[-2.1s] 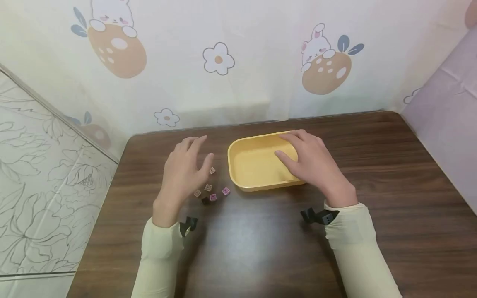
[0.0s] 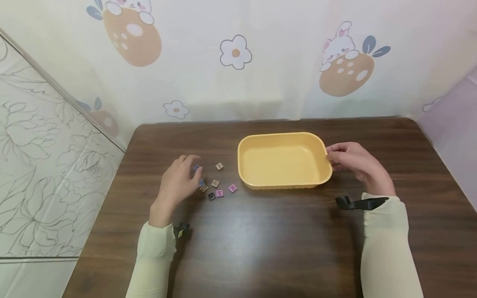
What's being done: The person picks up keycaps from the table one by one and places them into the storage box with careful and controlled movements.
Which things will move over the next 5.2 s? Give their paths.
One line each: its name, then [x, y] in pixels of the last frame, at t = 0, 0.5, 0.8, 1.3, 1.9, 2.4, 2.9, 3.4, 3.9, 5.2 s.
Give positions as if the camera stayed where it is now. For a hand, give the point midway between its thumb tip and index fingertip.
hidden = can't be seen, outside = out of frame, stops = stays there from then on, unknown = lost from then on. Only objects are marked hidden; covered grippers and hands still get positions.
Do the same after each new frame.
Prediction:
blue keycap: [196, 167] [196, 167] [196, 167] [196, 167] [197, 167] [198, 166] [197, 166] [198, 167] [198, 167] [205, 159]

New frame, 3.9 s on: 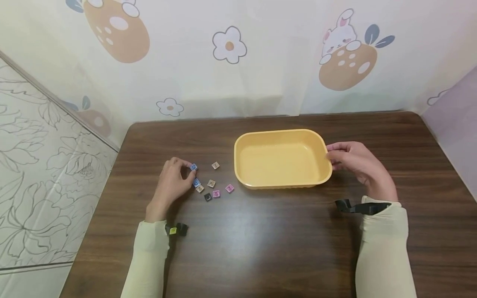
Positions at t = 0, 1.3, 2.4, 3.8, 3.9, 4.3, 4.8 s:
blue keycap: [193, 167] [199, 160] [215, 151] [249, 150] [250, 150] [253, 152] [255, 154]
left hand: [199, 172] [205, 163] [223, 156] [259, 154] [260, 155] [263, 156] [266, 158]

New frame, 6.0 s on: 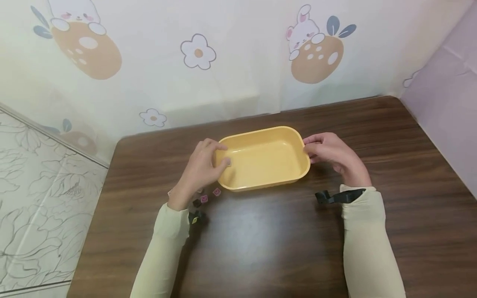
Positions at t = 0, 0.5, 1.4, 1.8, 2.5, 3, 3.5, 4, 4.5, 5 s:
left hand: [234, 155] [219, 158] [206, 169] [207, 174] stops

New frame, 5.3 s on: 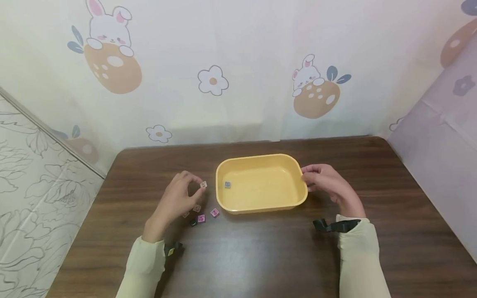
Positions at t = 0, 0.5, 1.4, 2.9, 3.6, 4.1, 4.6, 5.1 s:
beige keycap: [203, 185] [206, 182] [213, 179] [225, 177] [227, 177] [232, 177] stops
left hand: [210, 189] [212, 186] [221, 184] [233, 181] [234, 180] [239, 181] stops

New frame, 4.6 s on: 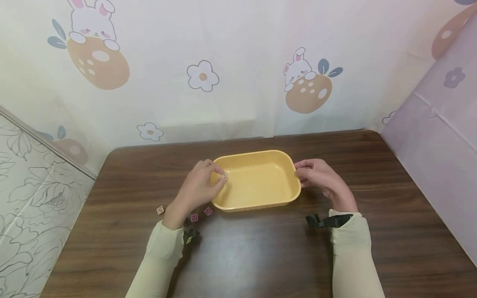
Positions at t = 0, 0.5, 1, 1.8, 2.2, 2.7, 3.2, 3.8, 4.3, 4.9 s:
left hand: [231, 179] [231, 179] [231, 179] [217, 180] [207, 183] [195, 187] [183, 195] [176, 208] stops

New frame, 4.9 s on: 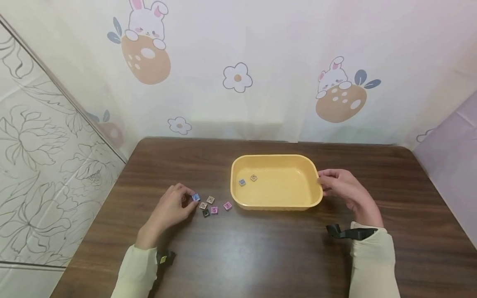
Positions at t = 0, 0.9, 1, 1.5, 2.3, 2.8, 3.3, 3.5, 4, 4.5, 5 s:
blue keycap: [196, 197] [194, 197] [194, 196] [194, 196] [203, 188] [215, 180] [227, 177] [230, 177] [239, 180] [249, 188] [249, 188]
left hand: [202, 202] [200, 202] [200, 201] [200, 200] [209, 193] [221, 185] [233, 181] [237, 181] [245, 184] [249, 183] [241, 179]

